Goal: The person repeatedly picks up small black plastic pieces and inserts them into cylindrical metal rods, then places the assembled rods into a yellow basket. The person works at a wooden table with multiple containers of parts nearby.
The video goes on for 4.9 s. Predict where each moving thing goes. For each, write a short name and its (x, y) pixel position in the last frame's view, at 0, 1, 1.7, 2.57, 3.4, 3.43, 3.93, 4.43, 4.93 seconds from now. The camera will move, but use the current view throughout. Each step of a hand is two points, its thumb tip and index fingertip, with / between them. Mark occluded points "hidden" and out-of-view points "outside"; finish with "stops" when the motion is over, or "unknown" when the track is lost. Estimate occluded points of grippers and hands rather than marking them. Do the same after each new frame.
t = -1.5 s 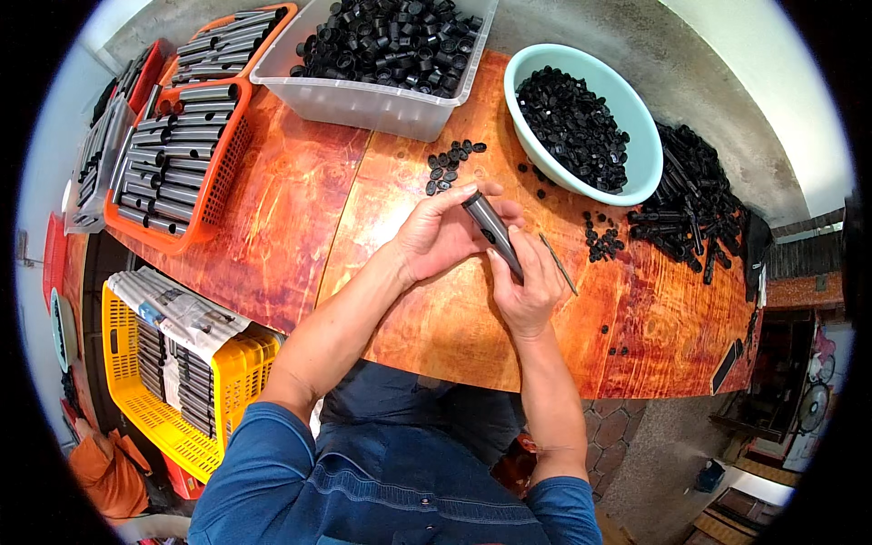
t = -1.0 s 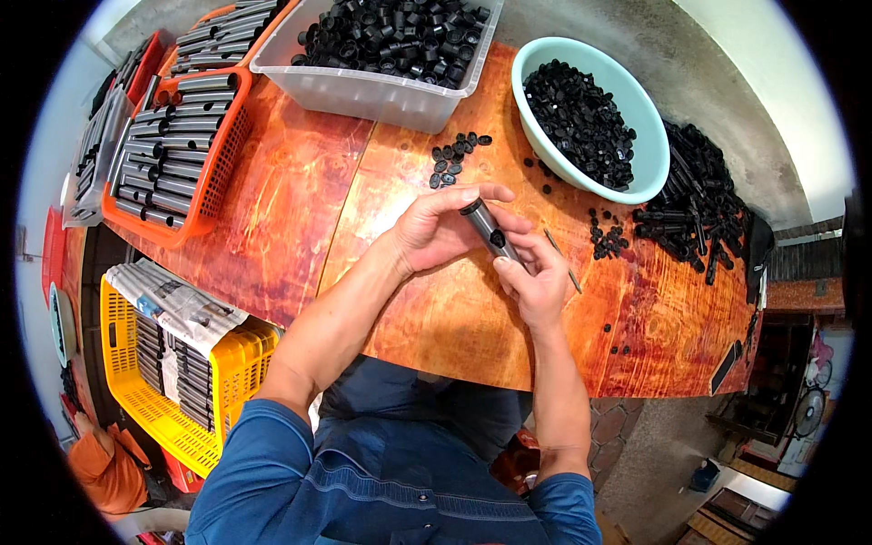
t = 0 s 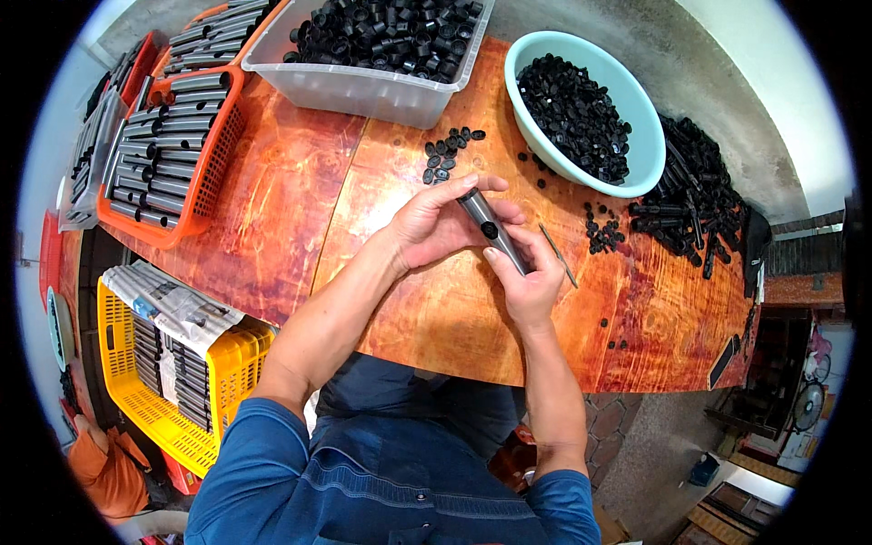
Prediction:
gray metal tube with side hole: (496, 234) (489, 233) (428, 168) (441, 177) (467, 207) (468, 207) (472, 213) (468, 201) (470, 200)
small black oval plastic cap: hidden hidden hidden hidden (500, 203) (500, 203) (499, 207) (494, 218) (492, 223)
left hand: (468, 174)/(501, 183) (473, 167)/(507, 178) (414, 125)/(444, 146) (433, 134)/(456, 147) (474, 171)/(490, 171) (474, 172)/(489, 172) (475, 177)/(491, 176) (461, 166)/(479, 159) (462, 165)/(478, 156)
right hand: (489, 251)/(503, 230) (482, 245)/(494, 232) (497, 234)/(504, 217) (489, 178)/(488, 170) (510, 201)/(504, 190) (510, 202)/(504, 190) (509, 202)/(504, 193) (504, 215)/(502, 211) (498, 229)/(493, 211)

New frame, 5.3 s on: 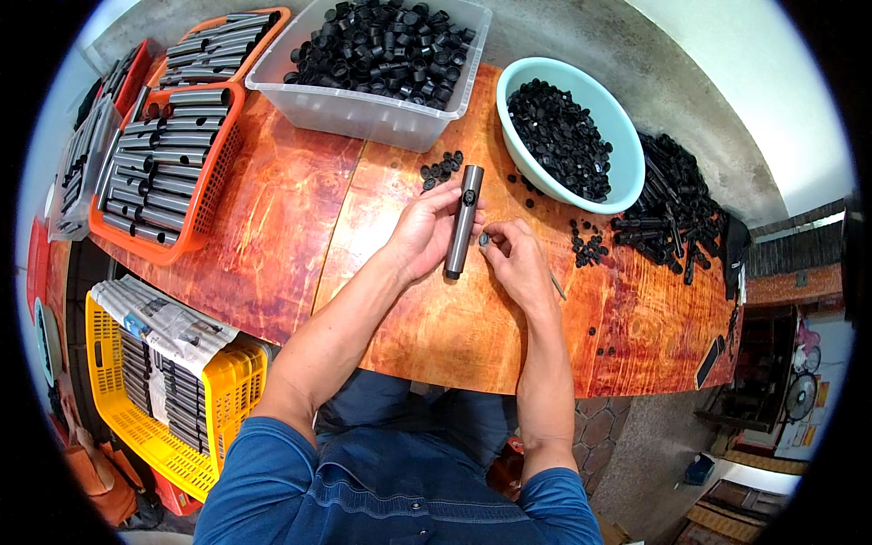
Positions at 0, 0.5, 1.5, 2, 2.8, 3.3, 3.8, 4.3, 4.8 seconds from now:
gray metal tube with side hole: (463, 221) (477, 240) (468, 241) (473, 248) (482, 260) (477, 264) (477, 265) (475, 263) (420, 265)
left hand: (456, 188)/(471, 181) (479, 206)/(494, 200) (477, 205)/(492, 211) (489, 217)/(503, 213) (498, 227)/(501, 258) (495, 223)/(503, 257) (496, 226)/(502, 258) (500, 231)/(498, 260) (426, 275)/(434, 244)
right hand: (490, 245)/(493, 228) (494, 236)/(501, 217) (486, 231)/(494, 217) (507, 220)/(514, 207) (517, 216)/(516, 208) (513, 218)/(510, 209) (510, 218)/(508, 207) (516, 221)/(510, 206) (456, 253)/(449, 243)

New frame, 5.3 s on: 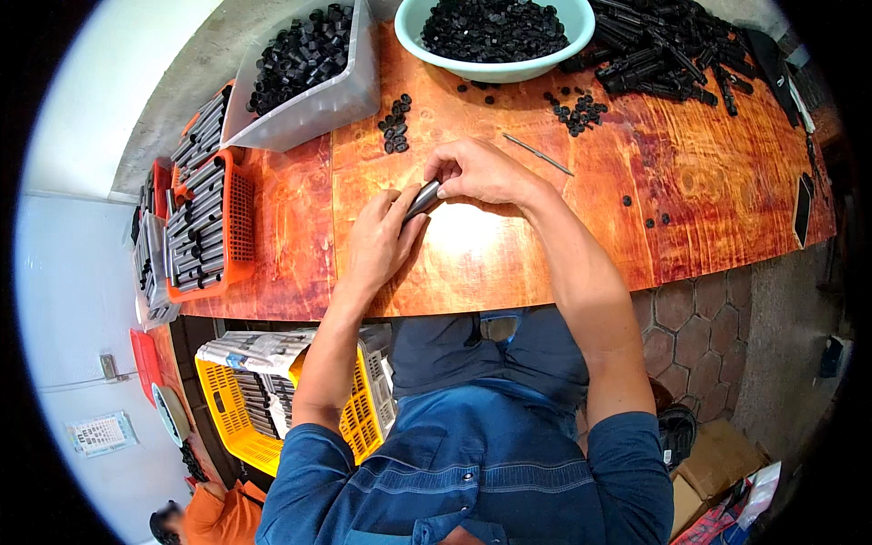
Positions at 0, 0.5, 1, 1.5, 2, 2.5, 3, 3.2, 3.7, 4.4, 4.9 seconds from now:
gray metal tube with side hole: (414, 208) (428, 214) (432, 215) (436, 223) (406, 202) (331, 285) (283, 407) (276, 388) (276, 365) (277, 362) (263, 374)
left hand: (423, 219)/(415, 187) (435, 226)/(426, 198) (440, 223)/(430, 199) (444, 231)/(436, 202) (399, 202)/(406, 194) (311, 284)/(336, 281) (285, 400)/(283, 399) (282, 391)/(275, 391) (272, 372)/(266, 363) (279, 371)/(264, 364) (261, 377)/(249, 374)
right hand: (443, 192)/(433, 182) (445, 184)/(443, 178) (422, 148)/(432, 142) (434, 155)/(436, 150) (451, 118)/(456, 133) (463, 110)/(475, 132) (477, 106)/(492, 120) (486, 101)/(501, 113) (491, 101)/(510, 113) (499, 100)/(516, 110) (480, 111)/(500, 125)

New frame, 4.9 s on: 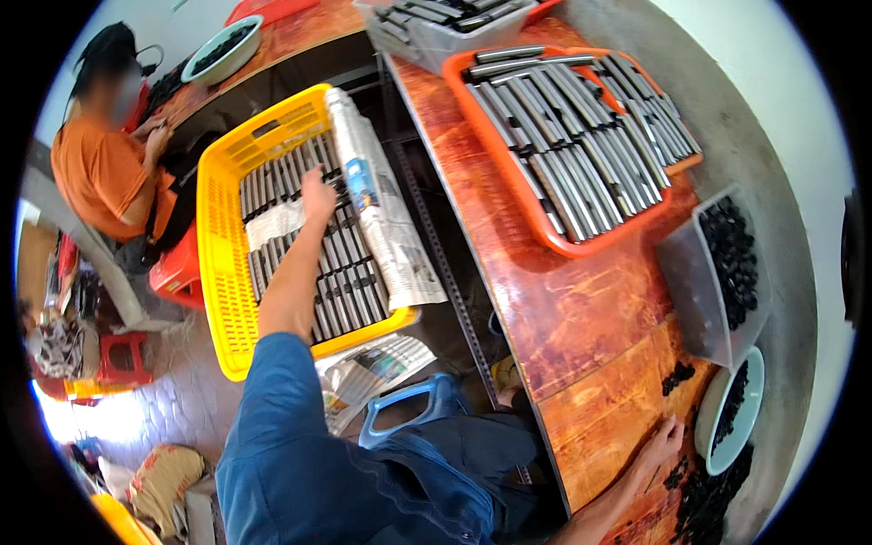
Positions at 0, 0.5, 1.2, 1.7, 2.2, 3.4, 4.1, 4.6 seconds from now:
gray metal tube with side hole: hidden hidden (594, 87) (666, 414) (660, 421) (664, 411) (665, 410) (661, 418)
long black plastic insert: hidden hidden hidden hidden (682, 518) (667, 449) (661, 443) (657, 451)
left hand: (330, 183)/(328, 163) (511, 117)/(542, 106) (597, 114)/(607, 94) (687, 396)/(688, 413) (683, 405)/(683, 414) (684, 411)/(687, 404) (689, 407)/(691, 402) (685, 393)/(685, 408)
right hand: (676, 420)/(665, 431) (670, 418)/(659, 429) (661, 409)/(654, 413) (692, 469)/(689, 467) (684, 509)/(685, 513) (645, 481)/(659, 480) (645, 475)/(651, 467) (641, 467)/(634, 460)

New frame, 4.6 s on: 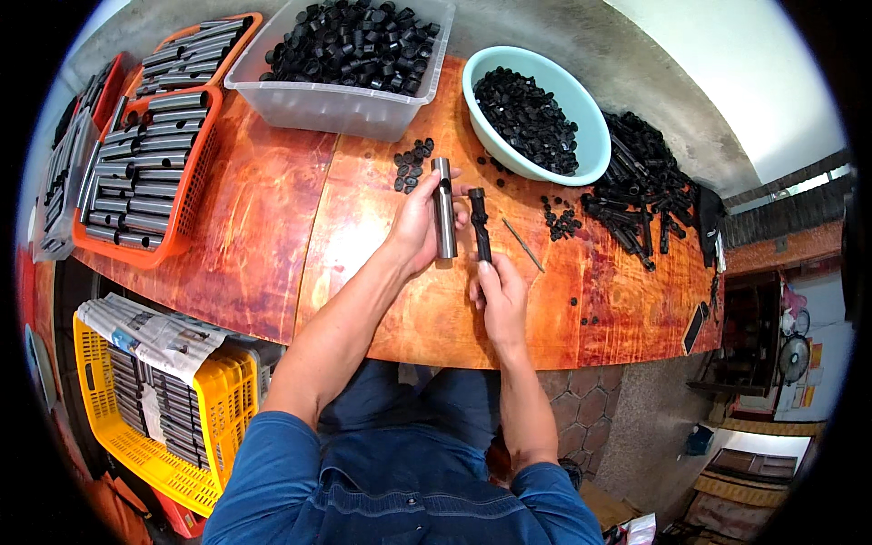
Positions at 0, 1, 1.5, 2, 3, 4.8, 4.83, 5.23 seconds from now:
gray metal tube with side hole: (444, 208) (436, 197) (459, 188) (513, 170) (537, 203) (437, 200) (431, 205) (433, 219)
long black plastic insert: (481, 234) (456, 286) (468, 275) (487, 259) (475, 274) (460, 285) (457, 290) (460, 307)
left hand: (432, 167)/(460, 172) (416, 163)/(445, 157) (451, 177)/(474, 173) (505, 246)/(514, 213) (500, 245)/(509, 254) (411, 159)/(452, 167) (407, 157)/(445, 165) (406, 168)/(437, 185)
right hand: (482, 264)/(472, 266) (453, 299)/(454, 293) (464, 282)/(468, 281) (482, 269)/(490, 260) (544, 197)/(529, 189) (450, 297)/(454, 287) (447, 303)/(453, 288) (496, 329)/(514, 282)

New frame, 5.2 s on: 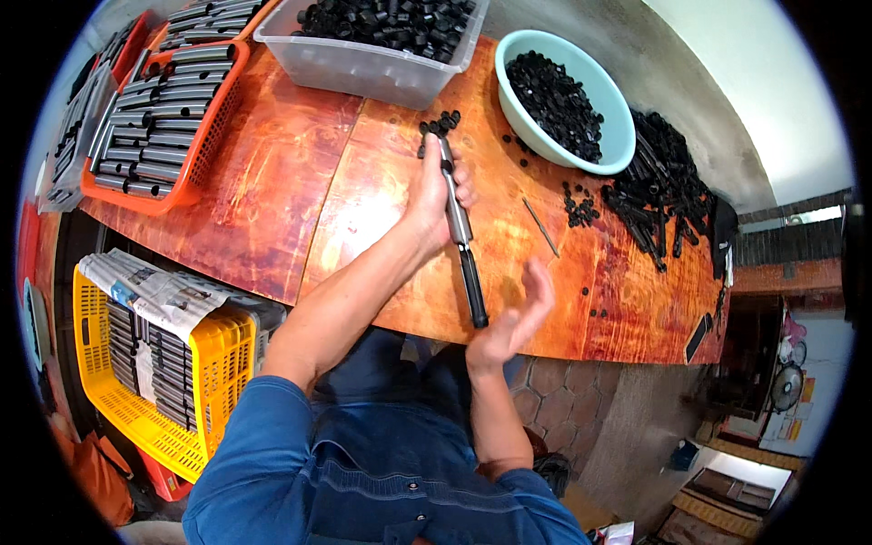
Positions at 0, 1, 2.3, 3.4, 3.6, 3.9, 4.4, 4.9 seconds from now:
gray metal tube with side hole: (452, 191) (473, 197) (470, 201) (472, 201) (475, 204) (478, 206) (481, 210) (465, 207)
long black plastic insert: (471, 282) (491, 253) (487, 256) (488, 257) (490, 260) (489, 261) (489, 267) (482, 262)
left hand: (431, 136)/(460, 156) (458, 147)/(471, 161) (455, 151)/(469, 159) (458, 152)/(476, 159) (461, 154)/(478, 160) (466, 157)/(481, 162) (473, 163)/(489, 168) (439, 140)/(468, 165)
right hand: (510, 305)/(530, 261) (500, 258)/(508, 246) (480, 262)/(490, 249) (478, 262)/(490, 250) (479, 262)/(493, 251) (478, 262)/(495, 257) (476, 265)/(494, 262) (520, 220)/(510, 199)

